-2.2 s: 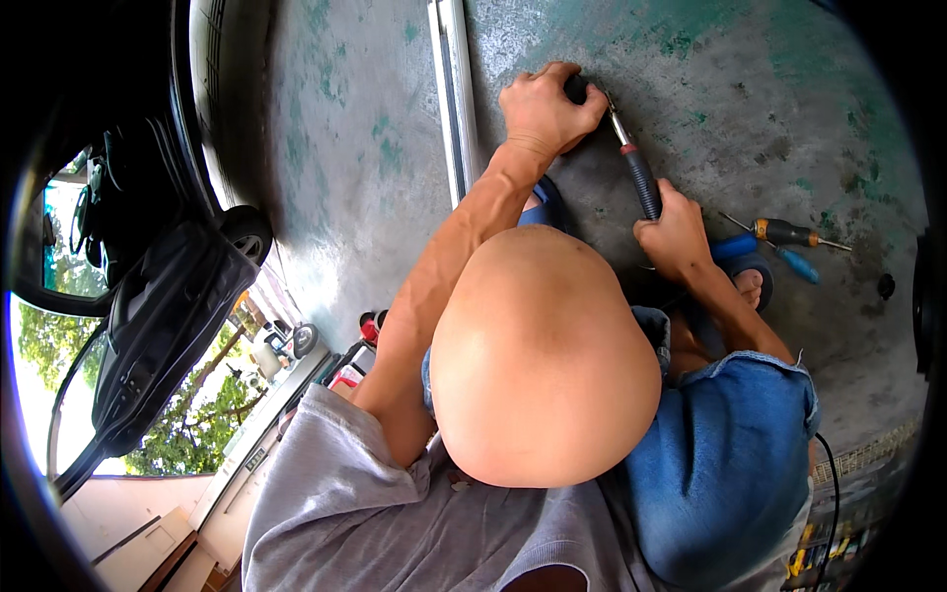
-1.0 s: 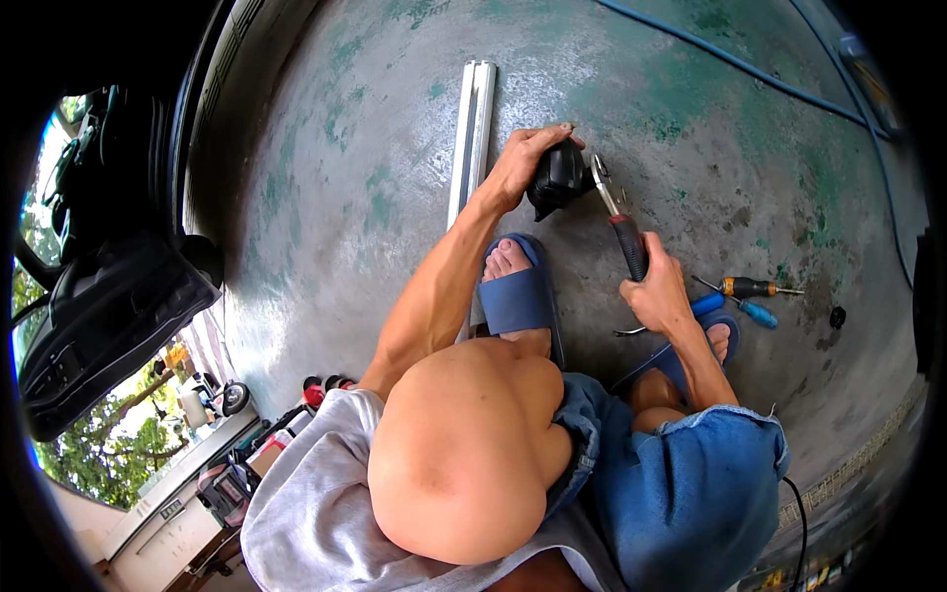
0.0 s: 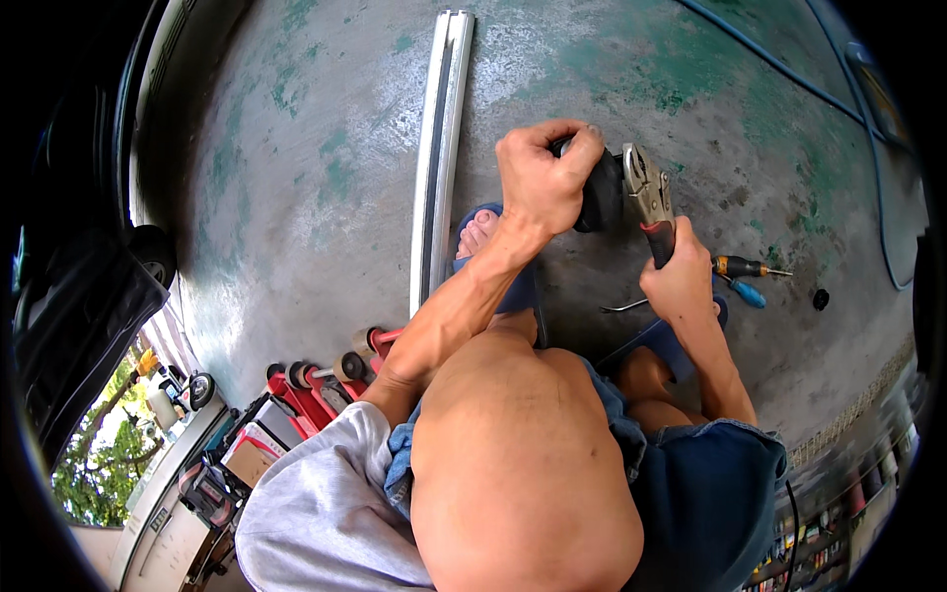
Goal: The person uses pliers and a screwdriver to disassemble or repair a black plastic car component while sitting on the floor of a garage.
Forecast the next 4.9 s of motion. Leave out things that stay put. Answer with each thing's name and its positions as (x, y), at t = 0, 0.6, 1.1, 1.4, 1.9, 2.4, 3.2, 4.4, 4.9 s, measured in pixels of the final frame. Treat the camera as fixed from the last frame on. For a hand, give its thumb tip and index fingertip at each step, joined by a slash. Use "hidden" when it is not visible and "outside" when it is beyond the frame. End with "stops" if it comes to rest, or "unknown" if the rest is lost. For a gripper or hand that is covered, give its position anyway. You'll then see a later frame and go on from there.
black plastic car component: (596, 189) (618, 121) (589, 173) (593, 194) (616, 194) (581, 154) (566, 127) (548, 131) (548, 151)
locking pliers with red and black grip: (656, 219) (679, 170) (667, 199) (657, 220) (665, 231) (637, 195) (599, 193) (613, 177) (642, 201)
left hand: (588, 133)/(590, 138) (619, 81)/(612, 92) (594, 131)/(592, 125) (596, 157)/(589, 153) (619, 163)/(609, 159) (577, 112)/(571, 122) (586, 129)/(544, 101) (543, 77)/(560, 88) (548, 88)/(580, 107)
right hand: (657, 257)/(669, 236) (674, 236)/(683, 214) (664, 237)/(675, 220) (657, 255)/(667, 239) (667, 274)/(674, 259) (639, 250)/(651, 249) (601, 246)/(605, 238) (619, 240)/(632, 219) (642, 257)/(662, 229)

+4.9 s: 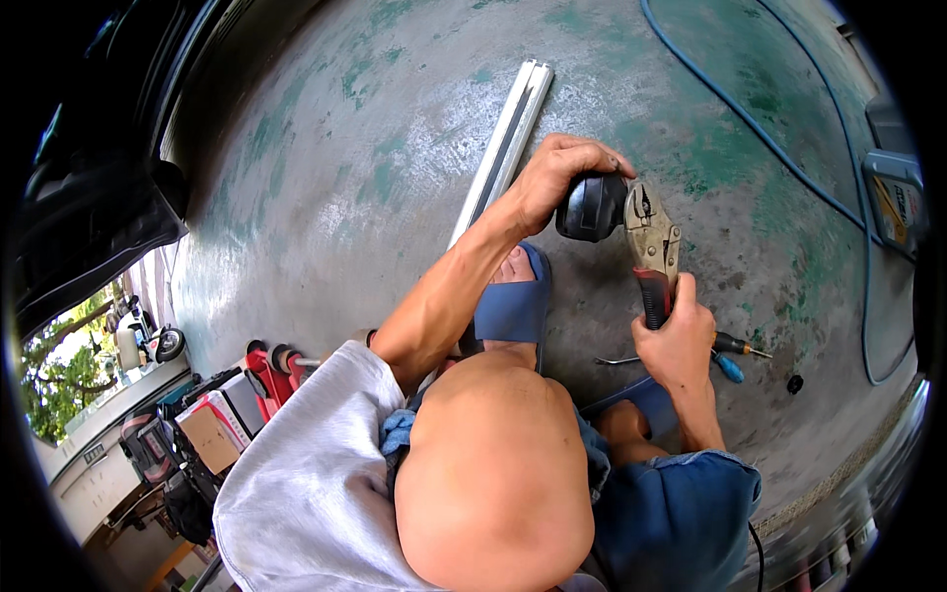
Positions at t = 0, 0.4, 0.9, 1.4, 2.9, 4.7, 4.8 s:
black plastic car component: (590, 206) (566, 200) (574, 244) (584, 214) (626, 189) (605, 152) (613, 156)
locking pliers with red and black grip: (654, 266) (643, 262) (646, 312) (649, 267) (690, 221) (647, 179) (652, 191)
left hand: (606, 154)/(625, 176) (578, 143)/(595, 166) (591, 193)/(603, 218) (584, 162)/(599, 179) (624, 160)/(622, 154) (625, 132)/(593, 114) (629, 142)/(601, 119)
right hand: (644, 314)/(667, 293) (641, 330)/(667, 296) (658, 401)/(631, 354) (656, 337)/(664, 315) (695, 262)/(707, 249) (654, 232)/(663, 243) (664, 243)/(669, 256)

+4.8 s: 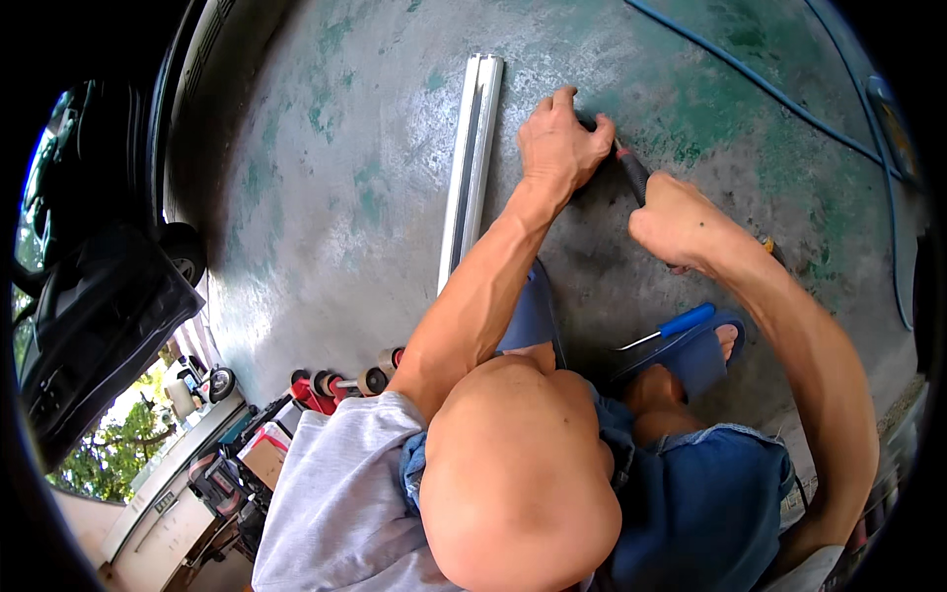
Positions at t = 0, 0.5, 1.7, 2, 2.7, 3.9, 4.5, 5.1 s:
black plastic car component: (587, 133) (550, 153) (554, 164) (551, 167) (553, 160) (555, 203) (581, 204) (570, 191)
locking pliers with red and black grip: (632, 170) (609, 199) (599, 232) (601, 231) (601, 223) (629, 215) (646, 224) (630, 222)
left hand: (601, 115)/(566, 95) (574, 146)/(523, 131) (569, 171)/(542, 136) (566, 176)/(539, 142) (572, 160)/(542, 134) (544, 174)/(549, 177) (566, 173)/(564, 170) (554, 157)/(559, 160)
right hand: (654, 228)/(663, 239) (637, 252)/(642, 236) (620, 288)/(627, 257) (624, 282)/(630, 250) (623, 274)/(629, 255) (652, 260)/(656, 237) (662, 281)/(672, 263) (646, 284)/(661, 264)

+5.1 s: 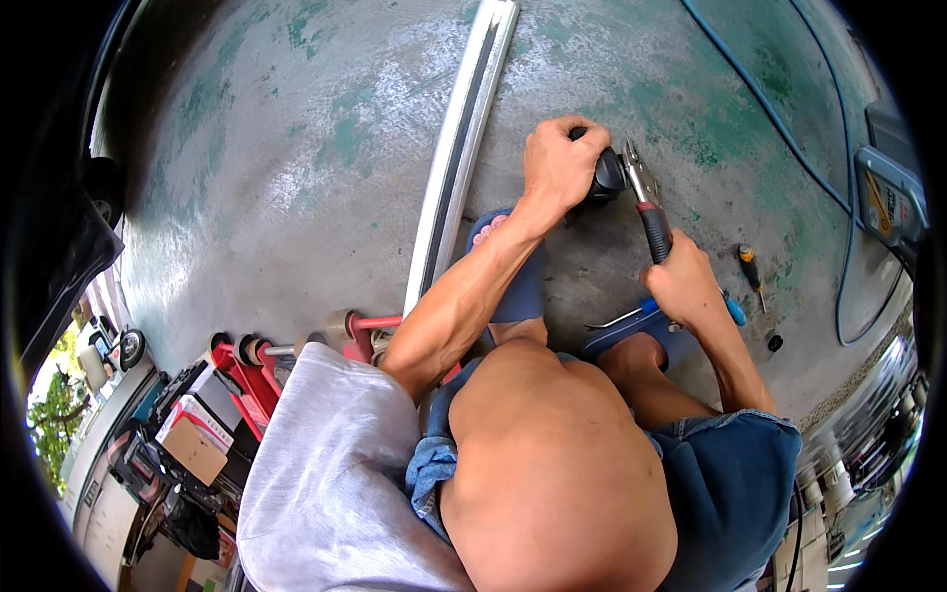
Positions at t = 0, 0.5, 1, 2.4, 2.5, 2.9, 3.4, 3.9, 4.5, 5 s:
black plastic car component: (601, 169) (598, 165) (595, 162) (591, 168) (594, 168) (591, 177) (608, 164) (616, 178) (614, 170) (589, 145)
locking pliers with red and black grip: (648, 212) (649, 209) (637, 221) (641, 210) (643, 213) (636, 225) (656, 233) (653, 251) (653, 235) (627, 191)
left hand: (598, 132)/(592, 136) (628, 141)/(593, 114) (607, 156)/(580, 129) (595, 194)/(583, 122) (596, 194)/(588, 122) (598, 204)/(599, 143) (614, 192)/(625, 122) (617, 204)/(634, 137) (611, 198)/(638, 132) (599, 177)/(603, 107)
right hand: (659, 272)/(667, 255) (654, 253)/(656, 237) (653, 271)/(658, 252) (661, 263)/(666, 253) (663, 266)/(667, 254) (650, 282)/(655, 260) (683, 284)/(663, 260) (662, 320)/(650, 291) (671, 291)/(663, 268) (679, 256)/(674, 236)

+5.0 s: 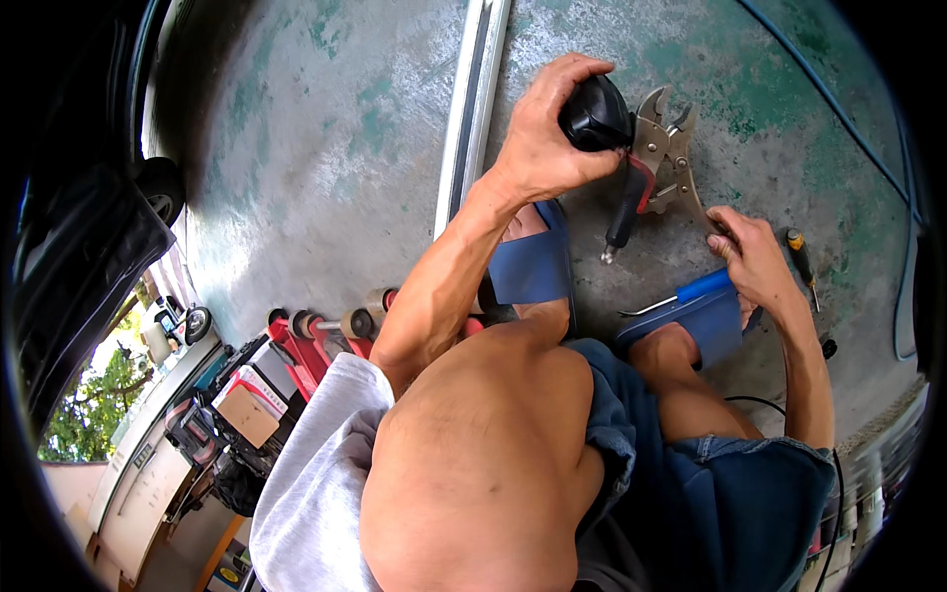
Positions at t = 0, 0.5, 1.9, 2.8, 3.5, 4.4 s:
black plastic car component: (595, 115) (613, 121) (614, 142) (603, 109) (629, 155) (608, 169)
locking pliers with red and black grip: (657, 166) (664, 160) (770, 205) (735, 212) (689, 205) (671, 216)
left hand: (612, 149)/(604, 72) (622, 146)/(627, 80) (565, 82)/(619, 81) (627, 159)/(575, 40) (628, 182)/(640, 100) (606, 189)/(608, 115)
right hand: (716, 239)/(711, 217) (635, 217)/(690, 153) (818, 229)/(741, 166) (774, 275)/(691, 195) (682, 276)/(697, 188) (687, 290)/(716, 189)

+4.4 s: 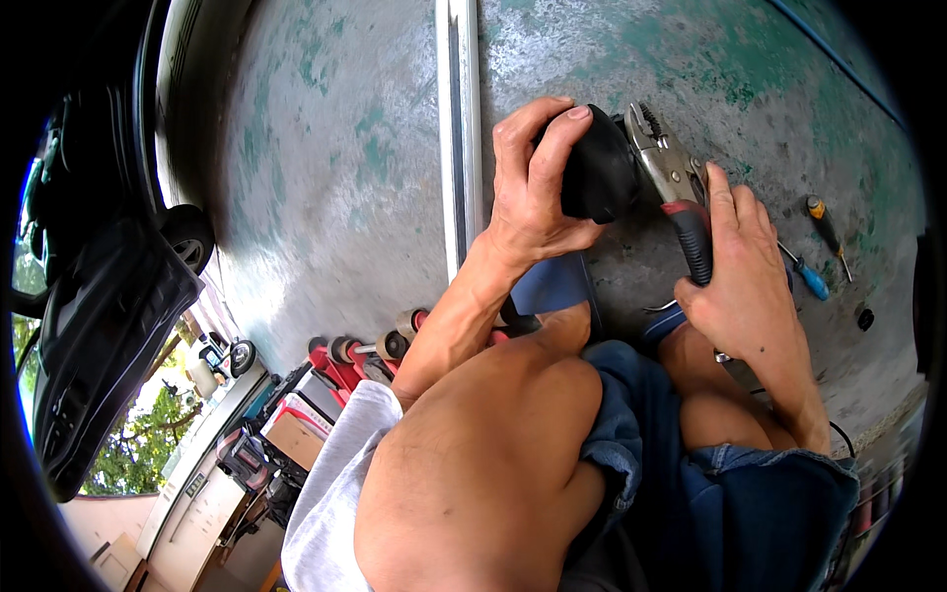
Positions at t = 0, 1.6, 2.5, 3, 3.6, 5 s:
black plastic car component: (598, 166) (639, 150) (632, 148) (626, 145) (632, 36) (586, 99)
locking pliers with red and black grip: (678, 204) (685, 183) (681, 181) (679, 175) (687, 131) (645, 126)
left hand: (604, 185)/(581, 110) (640, 187)/(650, 104) (634, 185)/(634, 100) (630, 177)/(621, 97) (715, 249)/(713, 203) (615, 141)/(578, 38)
right hand: (704, 281)/(720, 167) (687, 215)/(701, 187) (688, 216)/(701, 191) (684, 206)/(697, 183) (674, 144)/(683, 146) (671, 167)/(686, 139)

